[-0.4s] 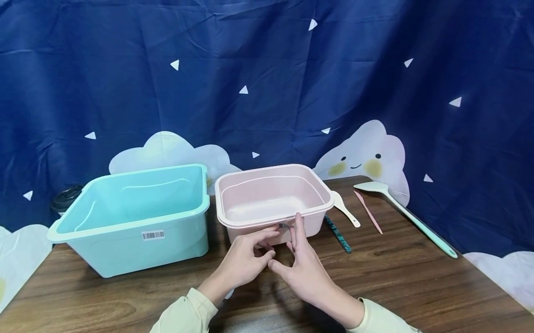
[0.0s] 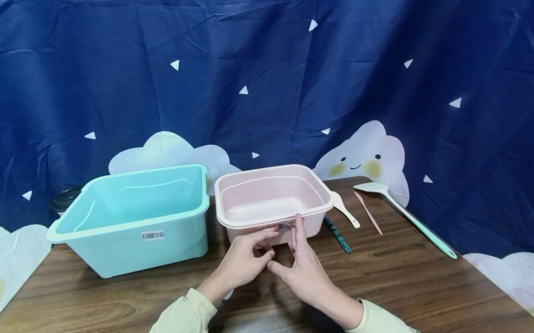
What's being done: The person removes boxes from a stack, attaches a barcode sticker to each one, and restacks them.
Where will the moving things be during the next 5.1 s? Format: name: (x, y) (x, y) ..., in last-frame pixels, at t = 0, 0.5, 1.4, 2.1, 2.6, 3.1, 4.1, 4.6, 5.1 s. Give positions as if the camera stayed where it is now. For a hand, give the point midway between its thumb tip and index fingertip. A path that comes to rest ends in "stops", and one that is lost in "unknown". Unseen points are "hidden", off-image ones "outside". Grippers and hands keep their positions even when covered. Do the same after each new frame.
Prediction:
left hand: (282, 241) (282, 242) (279, 241) (262, 247) (193, 195) (176, 192) (191, 196) (232, 219) (232, 220)
right hand: (290, 234) (293, 235) (288, 238) (289, 251) (305, 209) (316, 191) (322, 187) (327, 190) (326, 194)

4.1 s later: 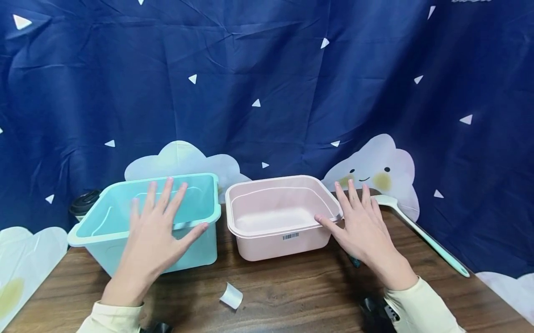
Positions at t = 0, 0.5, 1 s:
left hand: (205, 204) (244, 227) (243, 228)

